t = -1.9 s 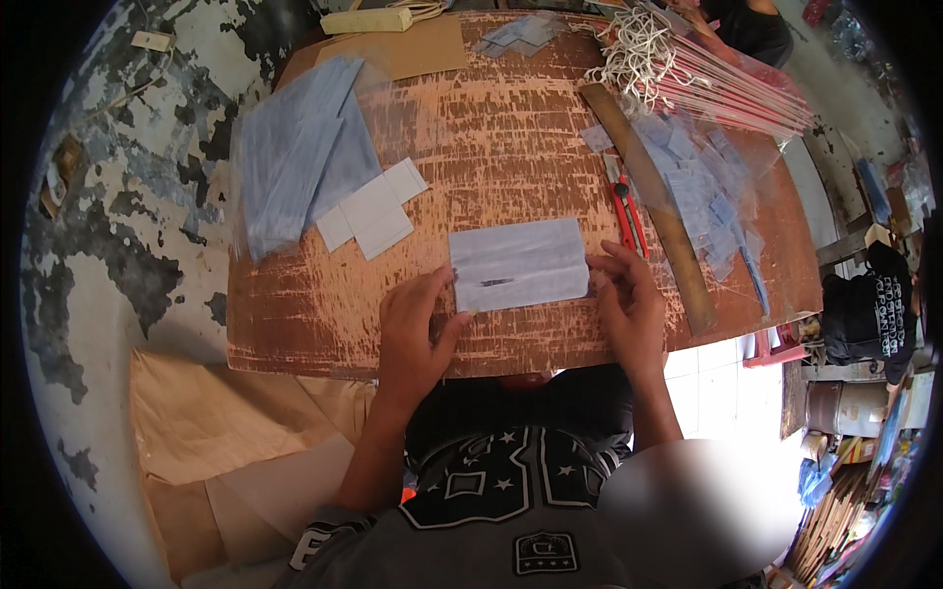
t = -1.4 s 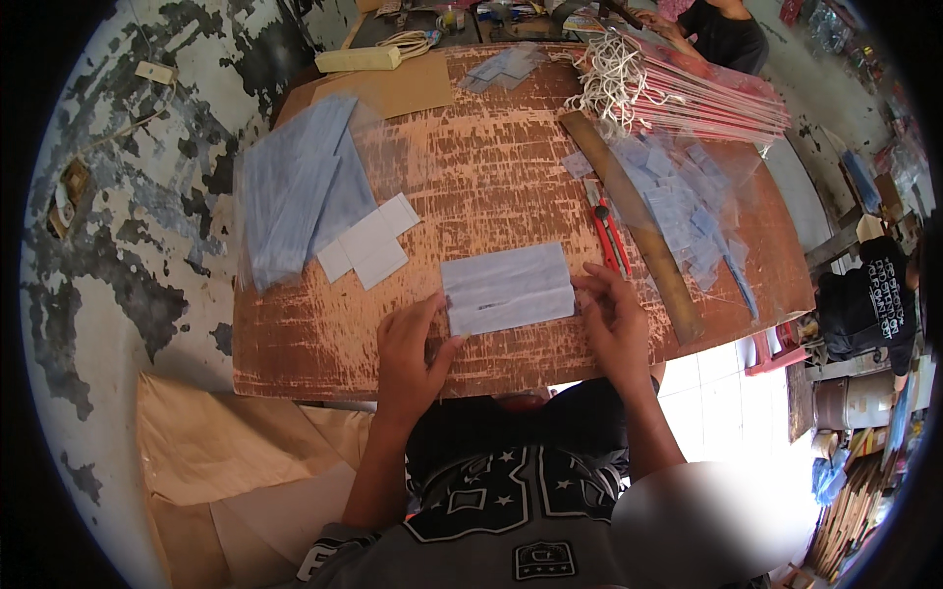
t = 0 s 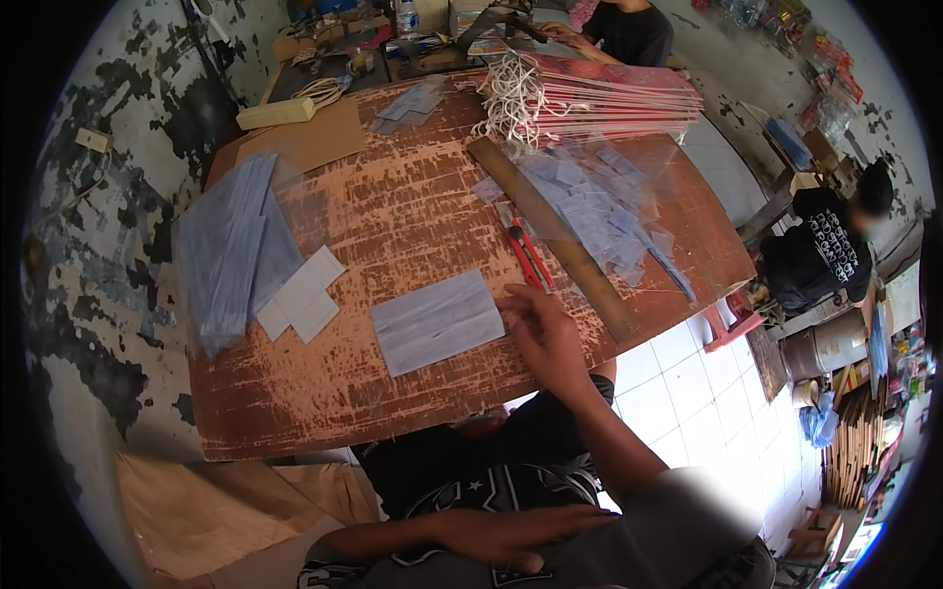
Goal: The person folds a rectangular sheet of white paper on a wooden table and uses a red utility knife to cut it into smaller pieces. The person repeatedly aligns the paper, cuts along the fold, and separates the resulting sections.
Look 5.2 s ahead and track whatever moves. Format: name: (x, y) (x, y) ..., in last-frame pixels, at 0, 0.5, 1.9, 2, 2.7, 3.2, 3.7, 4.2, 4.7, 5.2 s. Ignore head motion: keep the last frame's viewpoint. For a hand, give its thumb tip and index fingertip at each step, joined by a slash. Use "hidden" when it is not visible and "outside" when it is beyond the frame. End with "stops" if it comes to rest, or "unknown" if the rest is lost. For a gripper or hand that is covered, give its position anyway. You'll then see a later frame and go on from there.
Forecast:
left hand: (541, 561)/(605, 519) outside/(594, 562) (532, 563)/(596, 506) (530, 563)/(594, 505) (528, 555)/(589, 503) (478, 500)/(504, 447) (342, 378)/(339, 347) (322, 376)/(338, 346) stops
right hand: (516, 321)/(512, 290) (514, 322)/(513, 288) (515, 316)/(516, 285) (516, 317)/(516, 285) (514, 318)/(515, 286) (516, 317)/(516, 284) (522, 314)/(522, 271) (535, 308)/(536, 270) (543, 310)/(531, 275) (546, 312)/(534, 274)

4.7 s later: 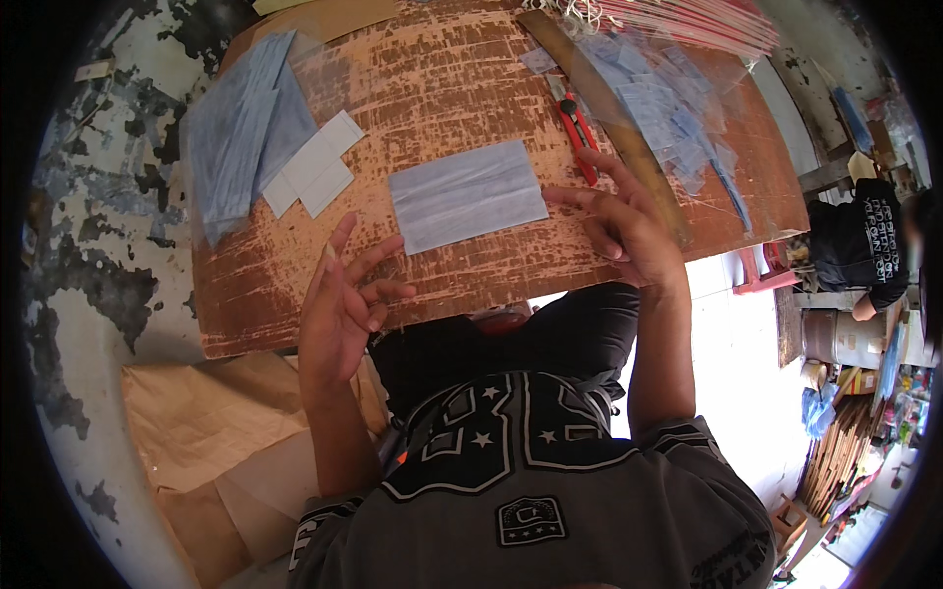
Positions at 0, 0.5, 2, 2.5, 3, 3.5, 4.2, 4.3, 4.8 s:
left hand: (322, 253)/(351, 219) (322, 251)/(356, 218) (335, 265)/(348, 209) (514, 390)/(511, 228) (472, 380)/(502, 200) (493, 346)/(543, 240) (564, 411)/(618, 334) (566, 433)/(615, 377) (543, 516)/(596, 492)
right hand: (592, 198)/(582, 158) (596, 200)/(585, 158) (502, 292)/(494, 220) (523, 392)/(532, 160) (541, 382)/(543, 185) (540, 373)/(545, 202) (639, 178)/(682, 137) (633, 180)/(676, 142) (636, 190)/(667, 152)

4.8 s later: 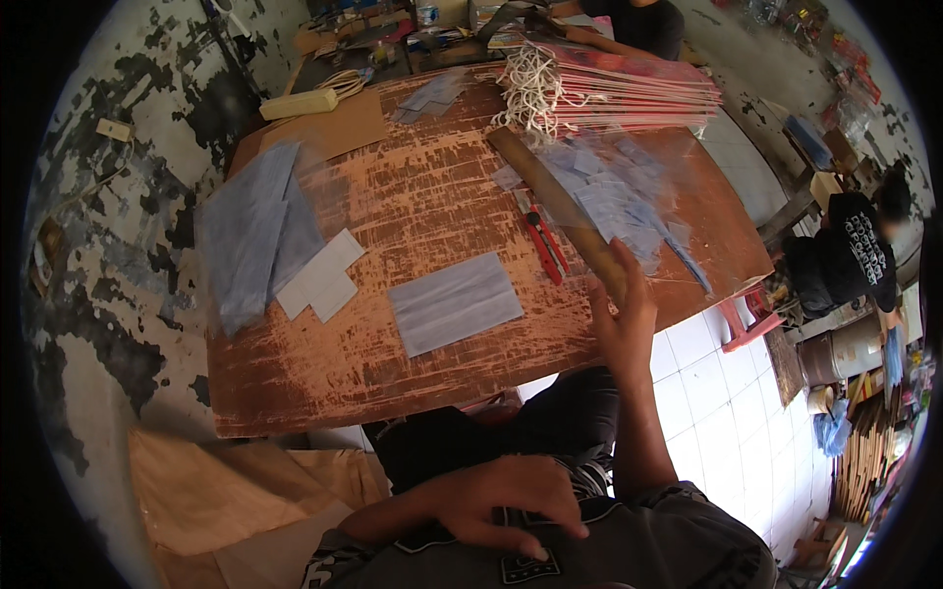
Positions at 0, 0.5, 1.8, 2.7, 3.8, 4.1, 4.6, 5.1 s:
long brown metal ruler: (573, 222) (573, 222) (573, 222) (581, 215) (502, 262) (502, 263) (537, 247) (521, 252)
left hand: (538, 559)/(583, 534) outside (435, 587)/outside (545, 559)/(603, 516) (456, 362)/(445, 334) (408, 340)/(395, 319) (395, 342)/(371, 306) (400, 346)/(373, 309)
right hand: (595, 281)/(618, 243) (592, 284)/(611, 247) (611, 286)/(629, 253) (620, 257)/(623, 264) (543, 319)/(546, 308) (544, 316)/(550, 302) (569, 309)/(582, 290) (558, 325)/(567, 302)

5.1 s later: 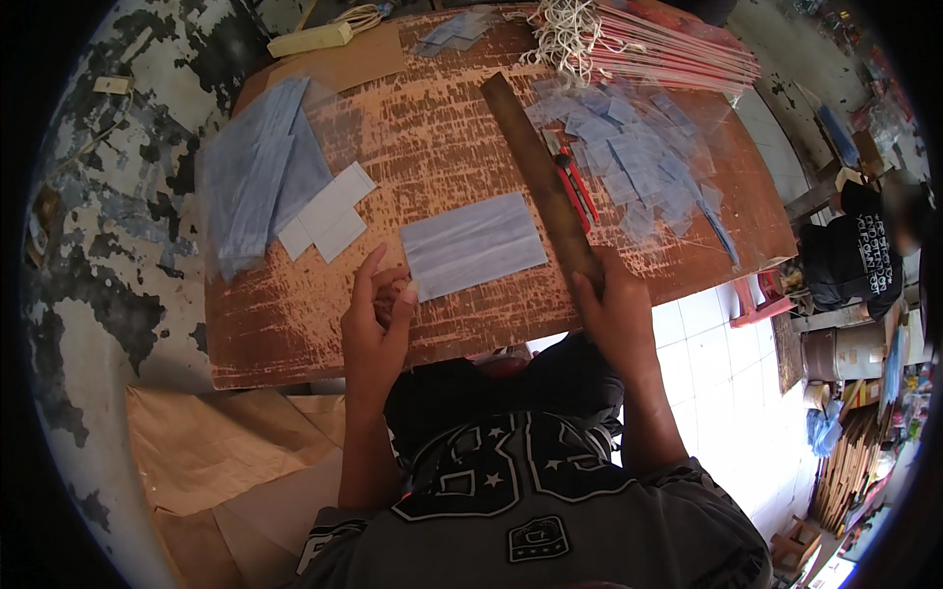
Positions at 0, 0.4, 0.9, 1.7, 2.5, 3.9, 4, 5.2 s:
long brown metal ruler: (550, 196) (543, 195) (533, 186) (527, 188) (528, 184) (541, 185) (541, 186) (547, 203)
right hand: (582, 277)/(593, 254) (575, 278)/(581, 250) (576, 277)/(578, 251) (568, 285)/(568, 256) (572, 282)/(574, 254) (590, 272)/(595, 243) (590, 272)/(595, 244) (584, 268)/(585, 244)

